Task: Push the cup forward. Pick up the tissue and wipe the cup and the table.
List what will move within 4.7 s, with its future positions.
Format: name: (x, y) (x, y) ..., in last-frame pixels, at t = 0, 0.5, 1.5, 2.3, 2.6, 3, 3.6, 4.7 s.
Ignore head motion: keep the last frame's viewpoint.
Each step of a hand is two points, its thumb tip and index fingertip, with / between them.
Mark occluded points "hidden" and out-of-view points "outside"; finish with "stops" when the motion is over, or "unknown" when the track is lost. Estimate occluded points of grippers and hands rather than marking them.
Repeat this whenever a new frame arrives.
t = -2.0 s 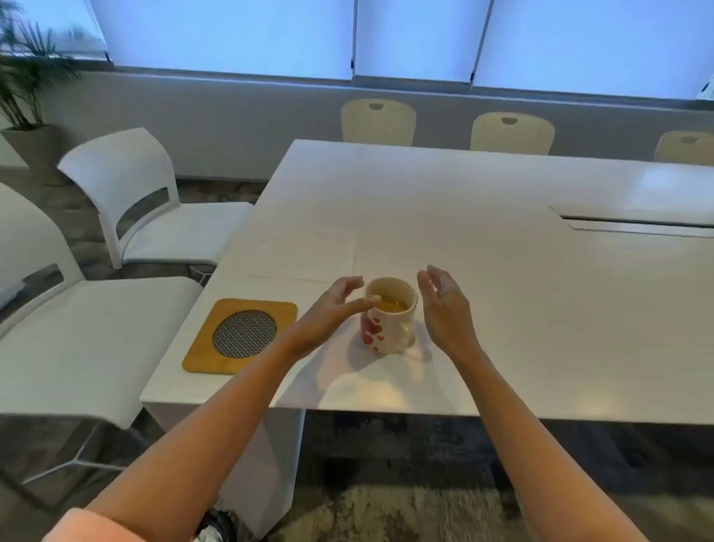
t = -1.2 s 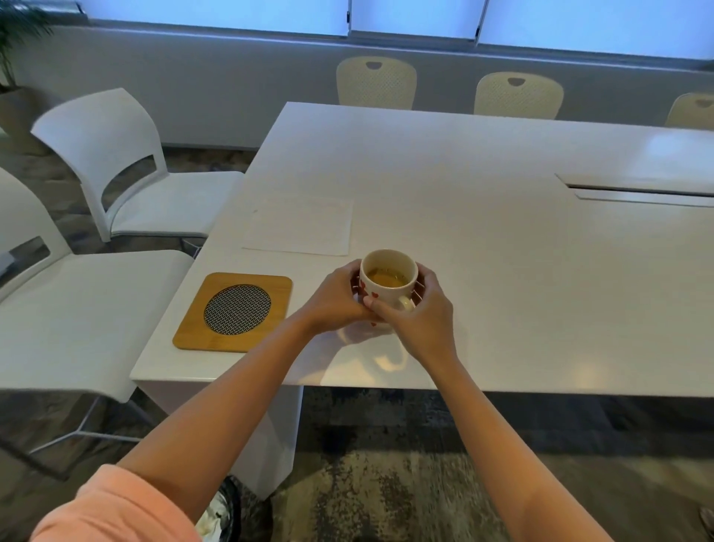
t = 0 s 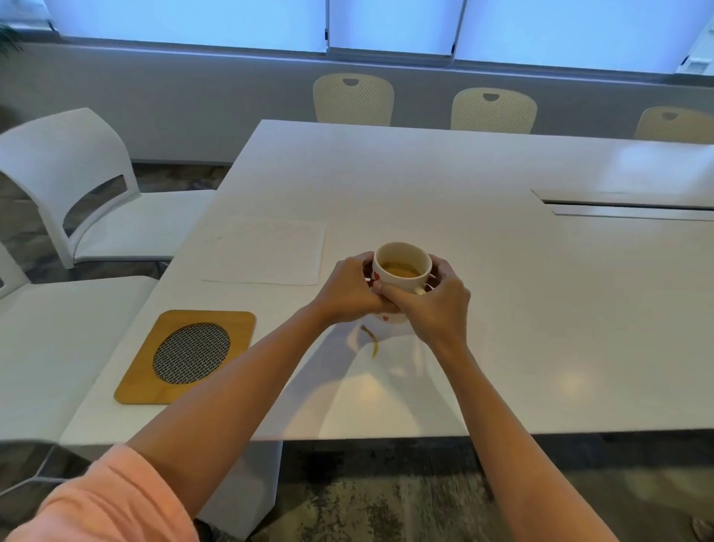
white mug with red hearts: (399, 282) (432, 252) (440, 247) stops
white paper tissue: (266, 251) (266, 251) (266, 251) (266, 251) (268, 250) (304, 250) (344, 254) (499, 268)
left hand: (408, 300)/(397, 259) (440, 272)/(426, 239) (446, 271)/(431, 240) (327, 269)/(298, 245) (314, 274)/(274, 256) (301, 260)/(300, 266) (354, 217)/(359, 218) (451, 250)/(426, 216)
right hand: (377, 282)/(416, 253) (415, 253)/(446, 230) (424, 249)/(451, 228) (412, 229)/(439, 203) (361, 253)/(370, 230) (342, 268)/(344, 247) (350, 245)/(356, 238) (495, 268)/(508, 262)

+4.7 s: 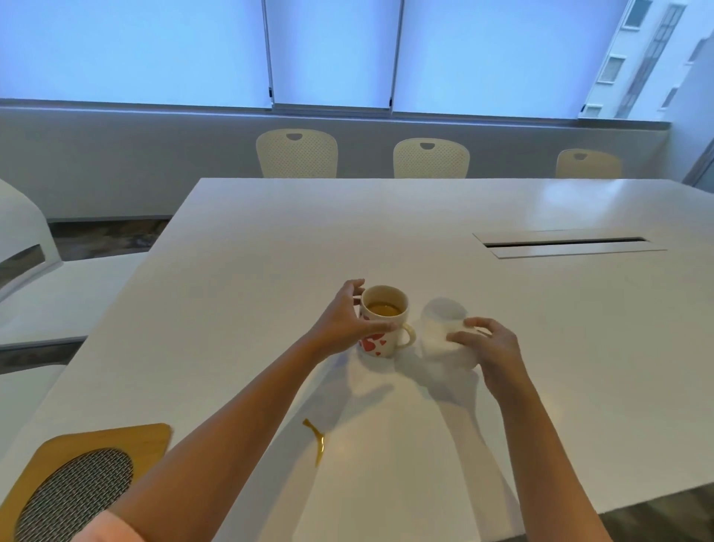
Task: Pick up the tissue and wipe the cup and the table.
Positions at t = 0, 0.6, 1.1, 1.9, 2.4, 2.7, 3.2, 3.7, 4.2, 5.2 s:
white mug with red hearts: (383, 321) (383, 320) (384, 319) (383, 320) (395, 309) (401, 305) (400, 297) (391, 291) (380, 291) (382, 294)
white paper tissue: (448, 333) (416, 303) (417, 318) (412, 308) (417, 342) (394, 349) (384, 343) (387, 340) (403, 337) (372, 346)
left hand: (396, 321)/(368, 282) (402, 330)/(379, 296) (402, 330)/(380, 295) (405, 327)/(380, 293) (412, 317)/(390, 277) (417, 310)/(396, 270) (418, 303)/(396, 264) (407, 293)/(382, 256) (399, 292)/(371, 256) (403, 296)/(370, 259)
right hand: (444, 336)/(456, 326) (416, 315)/(401, 302) (403, 318)/(394, 323) (405, 315)/(395, 307) (404, 316)/(393, 306) (397, 315)/(383, 305) (389, 328)/(376, 316) (394, 332)/(376, 321) (404, 328)/(393, 315) (373, 331)/(359, 321)

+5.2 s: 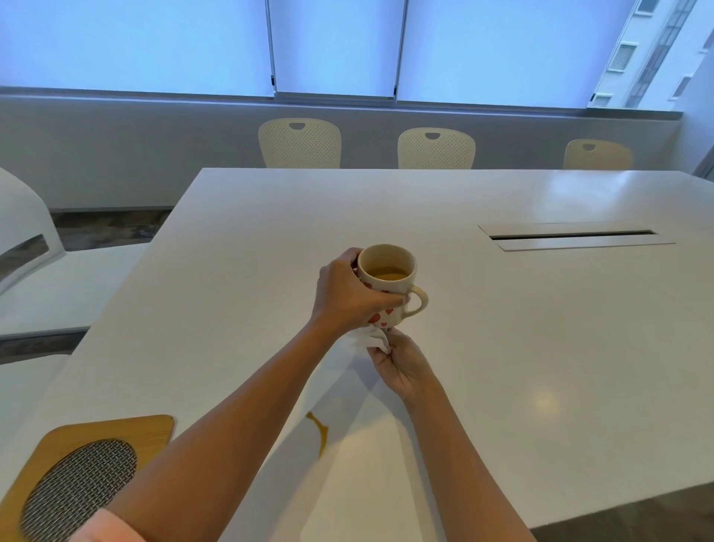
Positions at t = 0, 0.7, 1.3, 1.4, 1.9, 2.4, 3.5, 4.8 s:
white mug with red hearts: (386, 287) (374, 286) (376, 293) (376, 293) (375, 304) (370, 293) (343, 279) (354, 302)
white paper tissue: (375, 339) (419, 311) (416, 291) (416, 291) (414, 295) (446, 298) (369, 316) (359, 362)
left hand: (407, 289)/(374, 251) (396, 282)/(361, 250) (399, 283)/(358, 260) (397, 284)/(358, 261) (383, 303)/(379, 272) (386, 291)/(365, 260) (363, 271)/(327, 246) (377, 297)/(340, 270)
right hand: (376, 324)/(362, 313) (421, 302)/(412, 293) (416, 290)/(415, 278) (416, 288)/(415, 277) (418, 293)/(413, 282) (455, 306)/(450, 290) (355, 328)/(348, 318) (370, 398)/(348, 368)

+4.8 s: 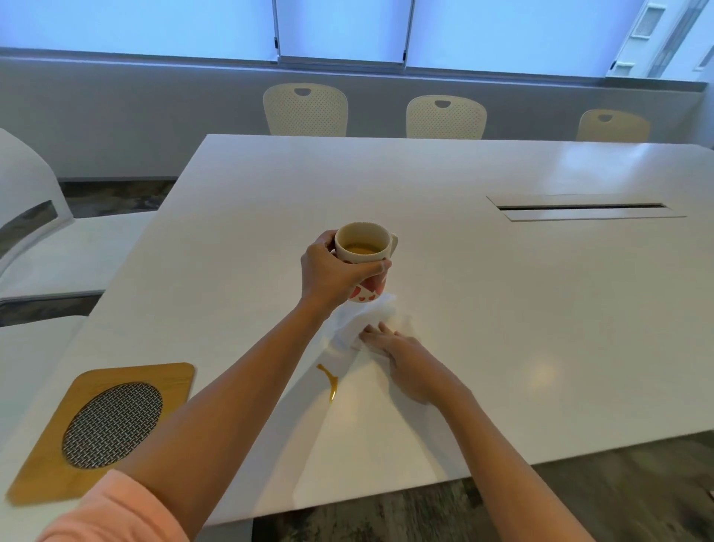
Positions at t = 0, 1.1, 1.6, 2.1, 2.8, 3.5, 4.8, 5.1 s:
white mug with red hearts: (364, 262) (391, 280) stops
white paper tissue: (367, 320) (426, 332) (396, 340) (323, 333) (312, 388) (319, 394) (368, 381) (328, 368)
left hand: (386, 256)/(350, 231) (416, 283)/(383, 255) (375, 280)/(343, 265) (271, 333)/(270, 325) (278, 348)/(272, 333) (281, 365)/(280, 343) (280, 359)/(277, 341) (278, 357)/(278, 340)
right hand: (377, 352)/(356, 325) (450, 363)/(417, 332) (419, 373)/(386, 339) (349, 359)/(317, 336) (338, 408)/(304, 395) (336, 412)/(319, 377) (389, 399)/(368, 369) (350, 390)/(337, 352)

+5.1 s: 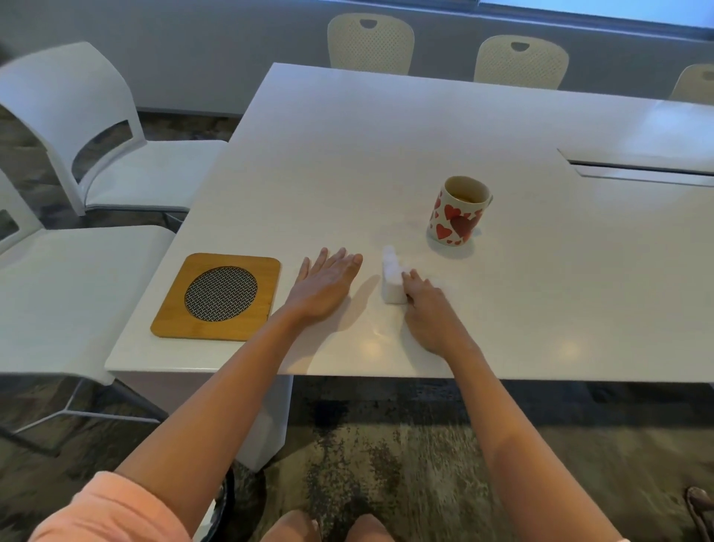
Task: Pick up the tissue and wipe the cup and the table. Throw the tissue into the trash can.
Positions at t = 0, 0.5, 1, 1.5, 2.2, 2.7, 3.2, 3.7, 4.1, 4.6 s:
white paper tissue: (395, 279) (367, 352) (471, 320) (375, 331) (362, 309) (330, 306) (159, 359) (77, 469) (110, 479) (154, 482)
left hand: (356, 260)/(350, 252) (355, 257)/(352, 250) (356, 259)/(350, 252) (357, 258)/(352, 251) (367, 281)/(381, 287) (333, 299)/(344, 305) (178, 355)/(187, 354) (87, 464)/(80, 474) (110, 475)/(94, 488) (109, 428)/(100, 436)
right hand: (415, 299)/(403, 268) (398, 368)/(365, 335) (496, 356)/(478, 313) (384, 363)/(374, 310) (371, 309)/(352, 299) (344, 282)/(347, 280) (188, 330)/(179, 326) (160, 335)/(139, 332) (250, 298)/(234, 289) (270, 302)/(256, 291)

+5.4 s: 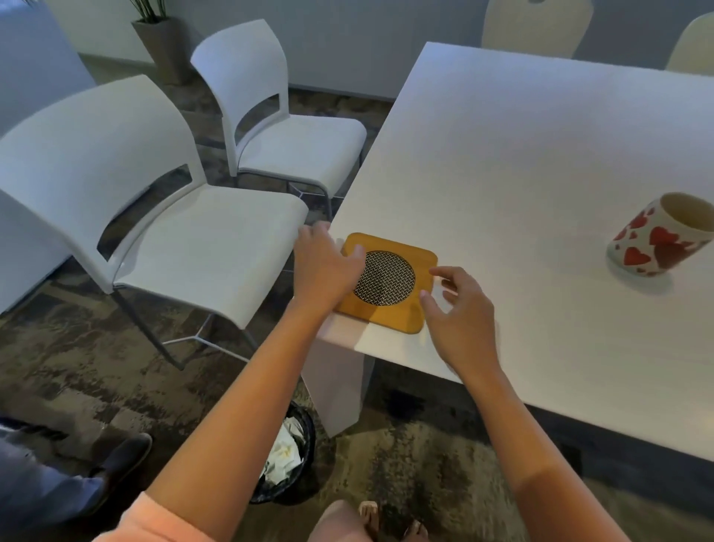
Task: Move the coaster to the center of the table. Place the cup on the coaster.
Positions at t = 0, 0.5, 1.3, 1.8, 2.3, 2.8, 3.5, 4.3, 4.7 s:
white mug with red hearts: (660, 235) (660, 235) (660, 235) (660, 235) (660, 235) (660, 235) (662, 235) (657, 240) (636, 238)
square wooden coaster with mesh center: (383, 278) (386, 278) (512, 293) (547, 304) stops
left hand: (359, 244)/(330, 224) (379, 259)/(346, 252) (482, 273)/(460, 256) (517, 287)/(494, 269) (520, 291)/(494, 272) (576, 246)/(541, 212) (694, 269)/(644, 209) (687, 266)/(647, 226) (665, 266)/(627, 220)
right hand: (422, 290)/(430, 269) (406, 297)/(438, 265) (550, 303)/(589, 279) (589, 313)/(631, 290) (587, 316)/(624, 291) (677, 281)/(712, 266) outside/(693, 230) (712, 228)/(676, 232) (699, 227)/(664, 229)

